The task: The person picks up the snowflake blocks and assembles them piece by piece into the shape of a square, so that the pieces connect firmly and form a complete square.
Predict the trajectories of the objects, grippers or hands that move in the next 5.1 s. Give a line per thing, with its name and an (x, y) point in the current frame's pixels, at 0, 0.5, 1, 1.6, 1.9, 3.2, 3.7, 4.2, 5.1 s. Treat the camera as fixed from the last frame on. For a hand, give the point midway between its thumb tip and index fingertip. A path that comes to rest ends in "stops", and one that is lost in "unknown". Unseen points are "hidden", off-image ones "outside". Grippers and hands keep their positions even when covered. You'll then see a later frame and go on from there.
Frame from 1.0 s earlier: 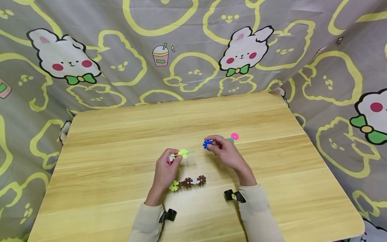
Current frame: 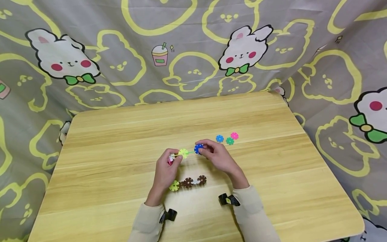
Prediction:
chain of multicolored snowflake blocks: (181, 171) (181, 172) (181, 171) (183, 168) (192, 169) (189, 176) stops
dark blue snowflake block: (198, 149) (197, 149) (195, 147) (196, 143) (196, 141) (176, 150) stops
right hand: (197, 148) (196, 149) (193, 147) (196, 142) (197, 139) (214, 136) (231, 136) (230, 138) (226, 139)

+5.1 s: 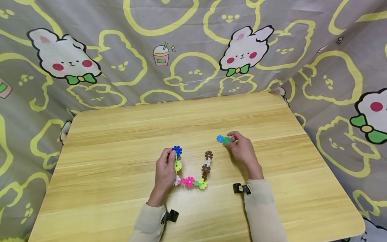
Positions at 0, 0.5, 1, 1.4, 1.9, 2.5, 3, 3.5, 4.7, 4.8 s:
green snowflake block: (227, 140) (209, 139) (192, 146) (187, 150) (185, 151) stops
right hand: (227, 140) (210, 139) (194, 149) (188, 152) (186, 154) (184, 153) (185, 154) (203, 143) (235, 134) (236, 134)

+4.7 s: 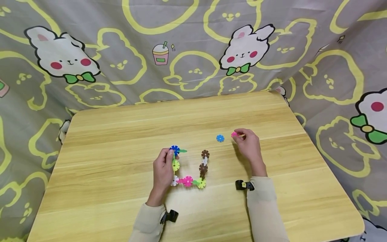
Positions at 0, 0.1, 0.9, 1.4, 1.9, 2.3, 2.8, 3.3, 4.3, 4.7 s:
pink snowflake block: (235, 135) (235, 135) (235, 138) (236, 137) (233, 134) (226, 133) (215, 135) (204, 139) (191, 150) (190, 149)
right hand: (235, 134) (236, 133) (236, 137) (236, 137) (233, 134) (226, 132) (215, 135) (204, 140) (189, 151) (189, 150)

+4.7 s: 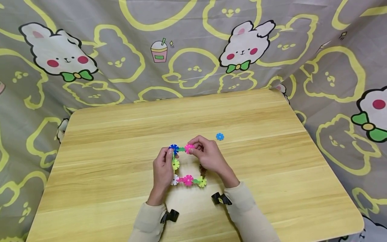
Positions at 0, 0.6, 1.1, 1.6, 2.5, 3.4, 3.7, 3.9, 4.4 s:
dark blue snowflake block: (174, 149) (173, 149) (171, 153) stops
green snowflake block: (182, 149) (179, 149) (177, 152) stops
pink snowflake block: (189, 149) (187, 148) (184, 149) (182, 150) stops
right hand: (188, 149) (186, 148) (183, 149) (191, 143) (214, 134) (220, 135) stops

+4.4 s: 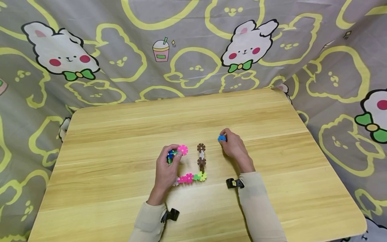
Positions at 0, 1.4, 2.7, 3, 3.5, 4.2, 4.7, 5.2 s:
light blue snowflake block: (222, 138) (201, 141) (192, 147) (192, 147) (190, 148) stops
right hand: (221, 138) (199, 145) (191, 151) (191, 151) (189, 152) (188, 153) (187, 153) (194, 147)

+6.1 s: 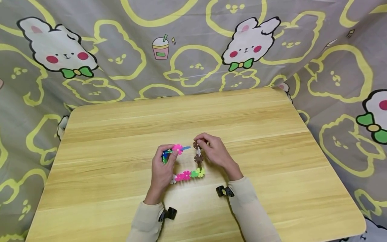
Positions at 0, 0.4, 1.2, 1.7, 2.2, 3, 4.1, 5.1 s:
dark blue snowflake block: (165, 155) (164, 156) (166, 156) (165, 156) (165, 156) (165, 155) (165, 154) (158, 150)
pink snowflake block: (178, 149) (177, 149) (179, 150) (178, 149) (178, 149) (178, 149) (178, 148) (171, 144)
light blue snowflake block: (186, 148) (186, 148) (187, 149) (186, 148) (186, 148) (186, 148) (186, 148) (178, 141)
left hand: (176, 149) (175, 149) (177, 150) (176, 149) (175, 149) (176, 150) (176, 148) (166, 145)
right hand: (196, 141) (196, 142) (193, 144) (192, 143) (192, 143) (190, 144) (189, 144) (190, 141)

